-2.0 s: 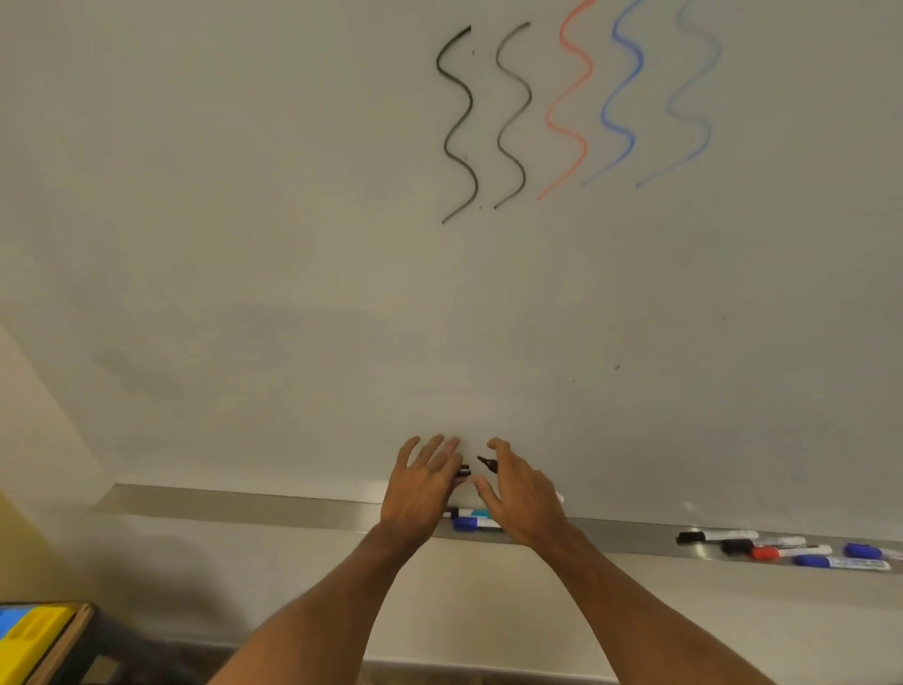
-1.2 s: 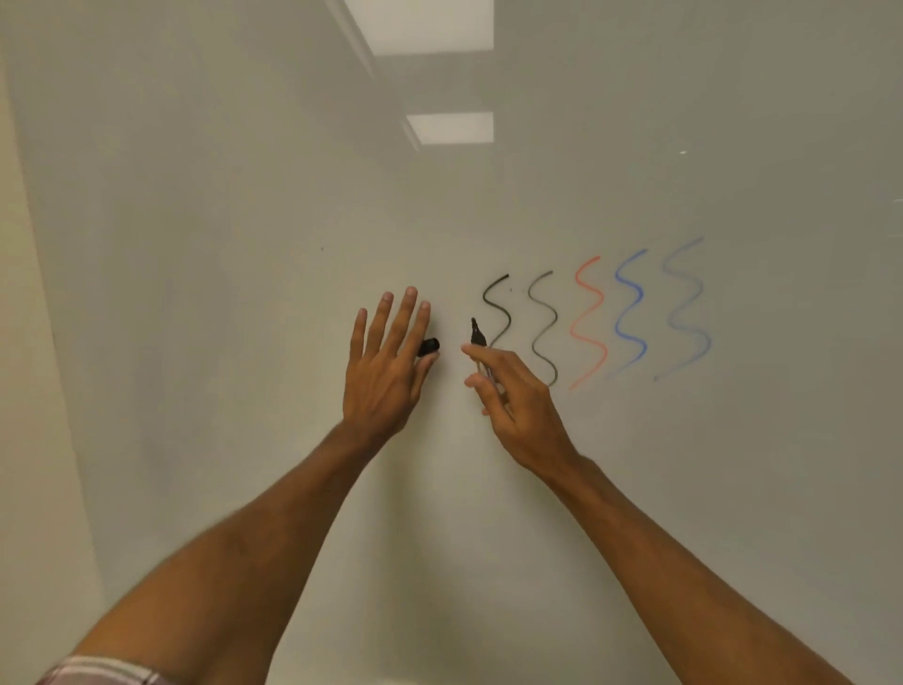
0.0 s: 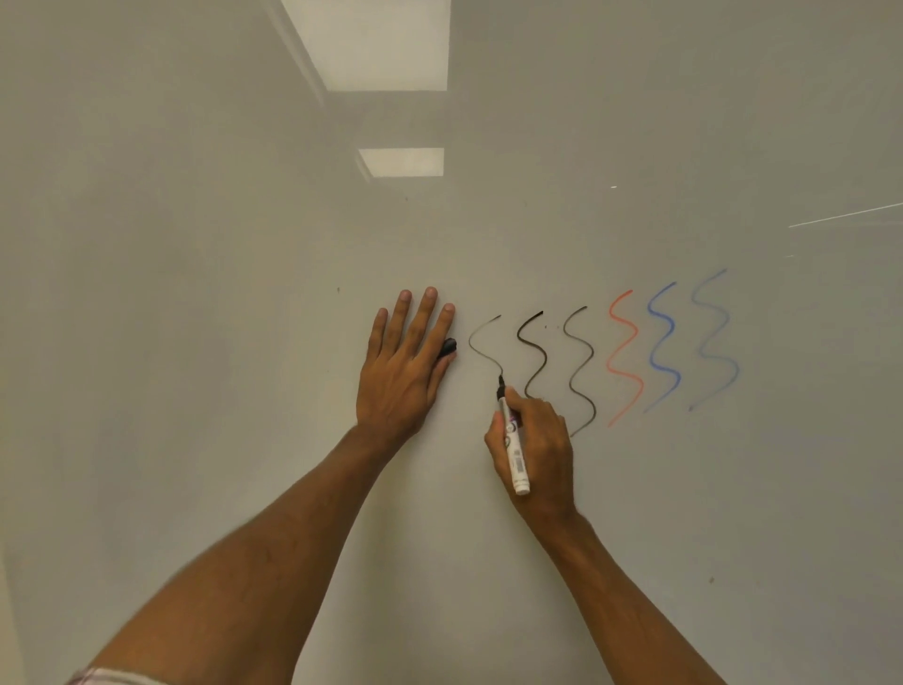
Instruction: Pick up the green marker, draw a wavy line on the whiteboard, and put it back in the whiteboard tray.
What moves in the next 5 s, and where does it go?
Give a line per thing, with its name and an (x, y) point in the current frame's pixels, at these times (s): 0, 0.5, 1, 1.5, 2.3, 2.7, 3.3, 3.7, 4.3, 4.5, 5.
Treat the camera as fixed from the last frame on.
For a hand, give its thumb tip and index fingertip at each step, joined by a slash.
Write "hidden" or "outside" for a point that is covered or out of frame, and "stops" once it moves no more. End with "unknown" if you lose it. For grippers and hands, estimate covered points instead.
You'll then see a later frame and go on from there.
black marker with white barrel: (512, 438) (504, 511) (485, 538) (495, 594) (490, 623) (491, 648) outside outside outside stops
left hand: (449, 350)/(442, 304) (449, 368)/(443, 323) (439, 526)/(436, 476) (432, 581)/(433, 527) (436, 642)/(435, 618) (434, 668)/(429, 661) outside outside outside outside outside
right hand: (500, 411)/(508, 395) (495, 483)/(496, 474) (508, 553)/(478, 510) (487, 599)/(474, 583) (482, 632)/(469, 616) (481, 656)/(468, 640) outside outside outside outside outside

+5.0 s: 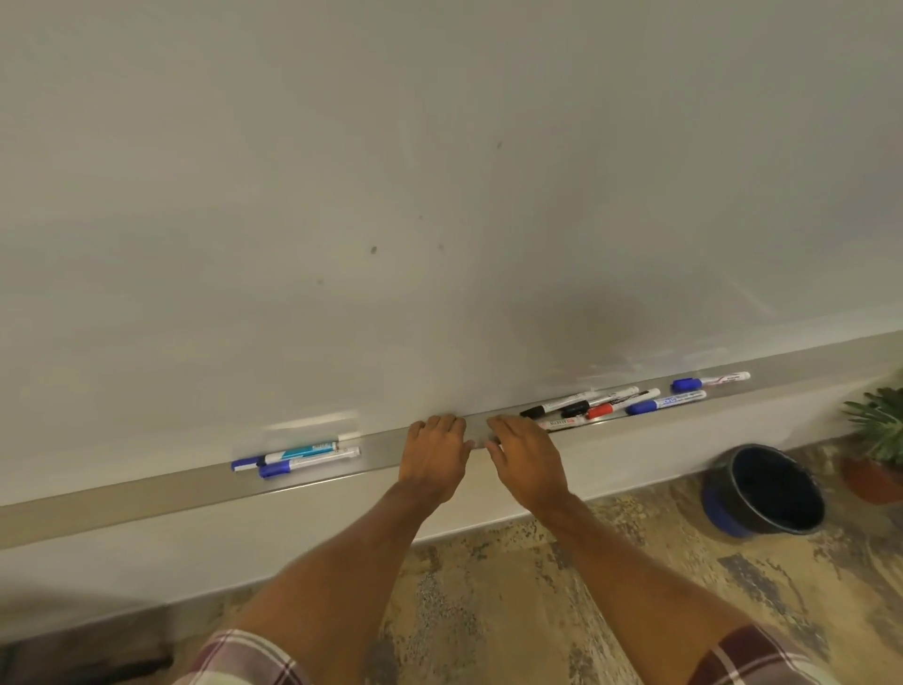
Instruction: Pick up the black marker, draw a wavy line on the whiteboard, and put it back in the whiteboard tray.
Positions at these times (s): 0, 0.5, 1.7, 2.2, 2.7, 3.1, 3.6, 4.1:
blue marker with white barrel: (309, 460) (309, 460) (287, 470) (252, 456) (186, 449) (34, 340) outside hidden
left hand: (469, 434)/(462, 420) (343, 461)/(334, 435) (244, 484)/(249, 462) (184, 476)/(199, 447) (100, 492)/(95, 468) outside unknown
right hand: (489, 450)/(492, 429) (369, 481)/(369, 448) (305, 472)/(298, 461) (211, 471)/(204, 451) (82, 474)/(104, 429) outside outside unknown

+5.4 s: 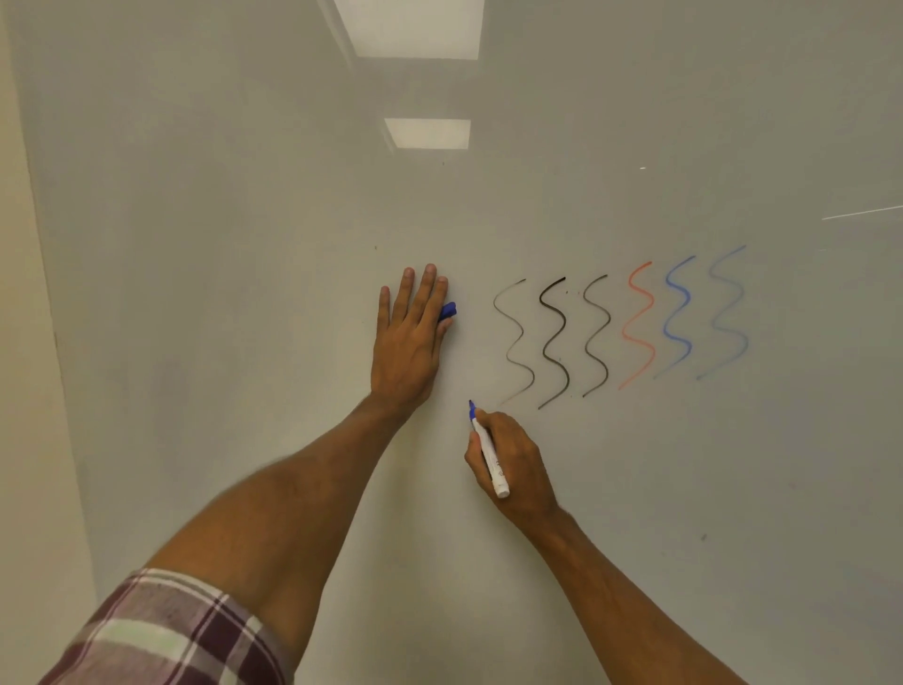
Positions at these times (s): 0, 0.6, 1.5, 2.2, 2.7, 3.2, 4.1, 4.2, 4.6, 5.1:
blue marker with white barrel: (488, 451) (508, 464) (532, 551) (718, 626) outside outside outside outside outside outside
left hand: (447, 315)/(436, 280) (457, 478)/(453, 442) (479, 554)/(491, 518) (654, 635)/(665, 590) outside outside outside outside outside outside
right hand: (484, 428)/(479, 433) (497, 481)/(487, 457) (540, 568)/(524, 542) (726, 652)/(704, 613) outside outside outside outside outside outside

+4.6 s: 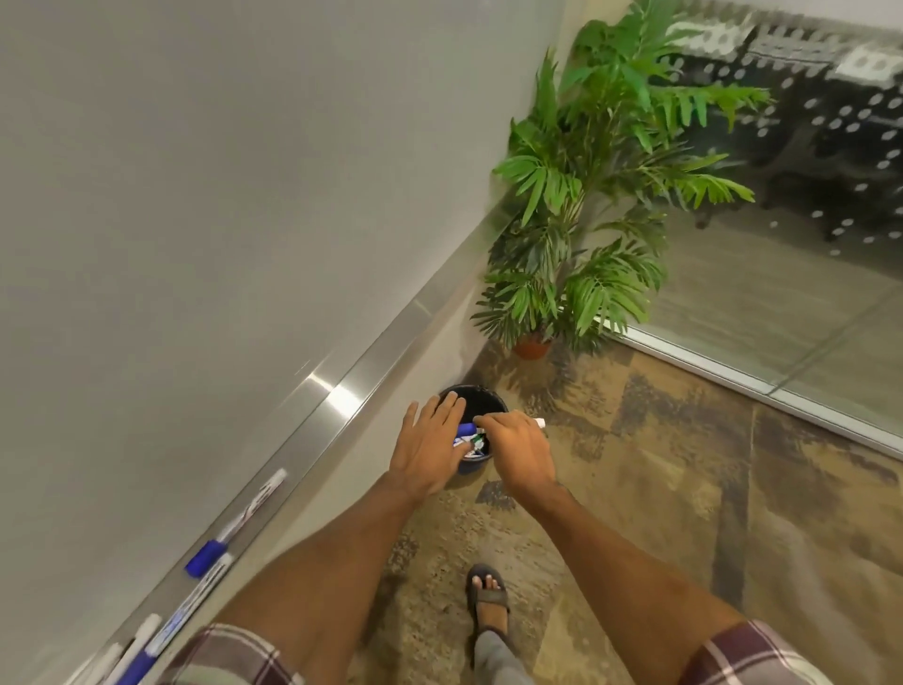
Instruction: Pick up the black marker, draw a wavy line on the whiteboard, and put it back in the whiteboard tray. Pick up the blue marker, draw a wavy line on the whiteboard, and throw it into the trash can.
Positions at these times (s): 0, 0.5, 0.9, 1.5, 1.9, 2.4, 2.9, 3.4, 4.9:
blue marker with white barrel: (498, 427) (500, 376) (490, 373) (480, 385) hidden hidden hidden hidden hidden
left hand: (471, 437)/(461, 392) (484, 382)/(471, 352) (477, 383)/(461, 358) (471, 379)/(454, 356) (472, 370)/(452, 340) (445, 413)/(405, 371) (371, 570)/(295, 509) outside unknown
right hand: (482, 451)/(478, 424) (501, 415)/(488, 388) (487, 381)/(477, 370) (499, 380)/(487, 370) (480, 372)/(484, 361) (455, 407)/(456, 368) (374, 554)/(359, 471) outside unknown

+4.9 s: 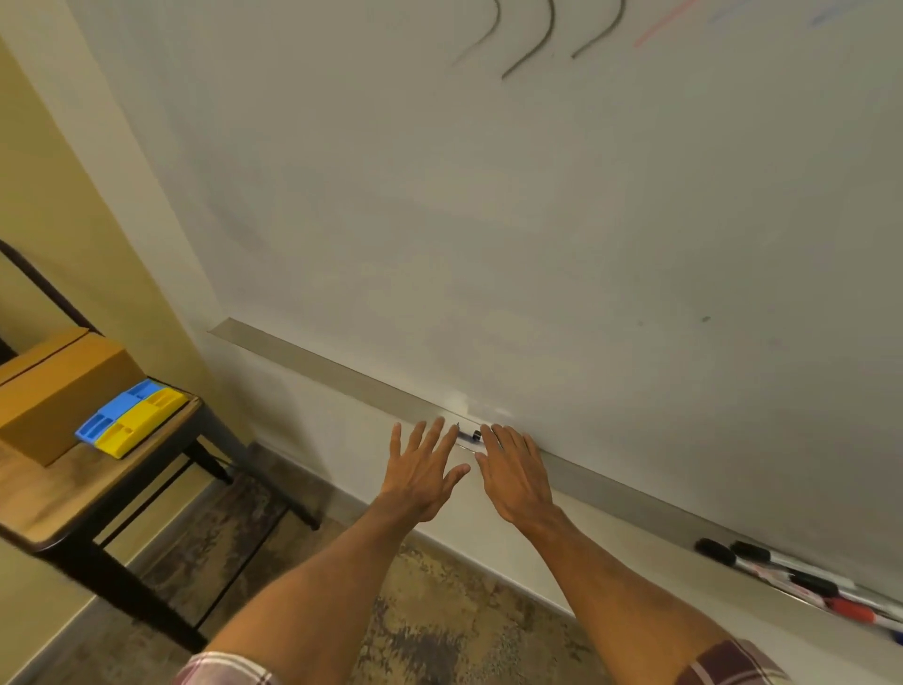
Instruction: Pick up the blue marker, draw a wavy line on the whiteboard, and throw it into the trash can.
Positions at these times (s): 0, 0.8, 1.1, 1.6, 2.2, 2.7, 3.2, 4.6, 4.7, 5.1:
teal-green barrel marker: (484, 441) (484, 441) (477, 435) (456, 413) (466, 240) outside outside (443, 131) (450, 136) (456, 167)
left hand: (470, 459)/(455, 418) (448, 435)/(457, 403) (439, 422)/(449, 414) (394, 394)/(406, 385) (386, 211)/(389, 158) outside outside outside (363, 10)/outside (373, 115)/(381, 43)
right hand: (477, 452)/(485, 424) (483, 441)/(473, 417) (454, 430)/(456, 412) (400, 391)/(410, 374) (433, 233)/(430, 203) outside outside (401, 99)/(410, 53) (414, 141)/(406, 70) (417, 159)/(416, 137)

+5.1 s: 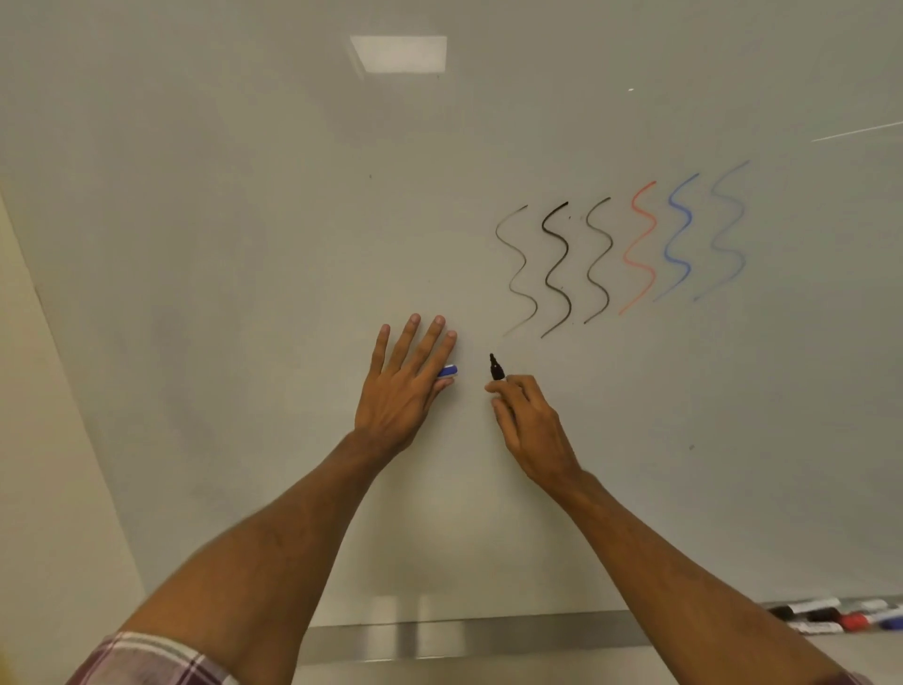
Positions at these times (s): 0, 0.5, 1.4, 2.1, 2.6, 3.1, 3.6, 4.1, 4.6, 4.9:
teal-green barrel marker: (506, 395) (582, 452) outside outside outside outside outside outside outside outside
left hand: (449, 376)/(445, 330) (525, 439)/(526, 392) (875, 634)/outside outside outside outside outside outside outside outside
right hand: (499, 400)/(488, 384) (574, 454)/(564, 434) outside outside outside outside outside outside outside outside

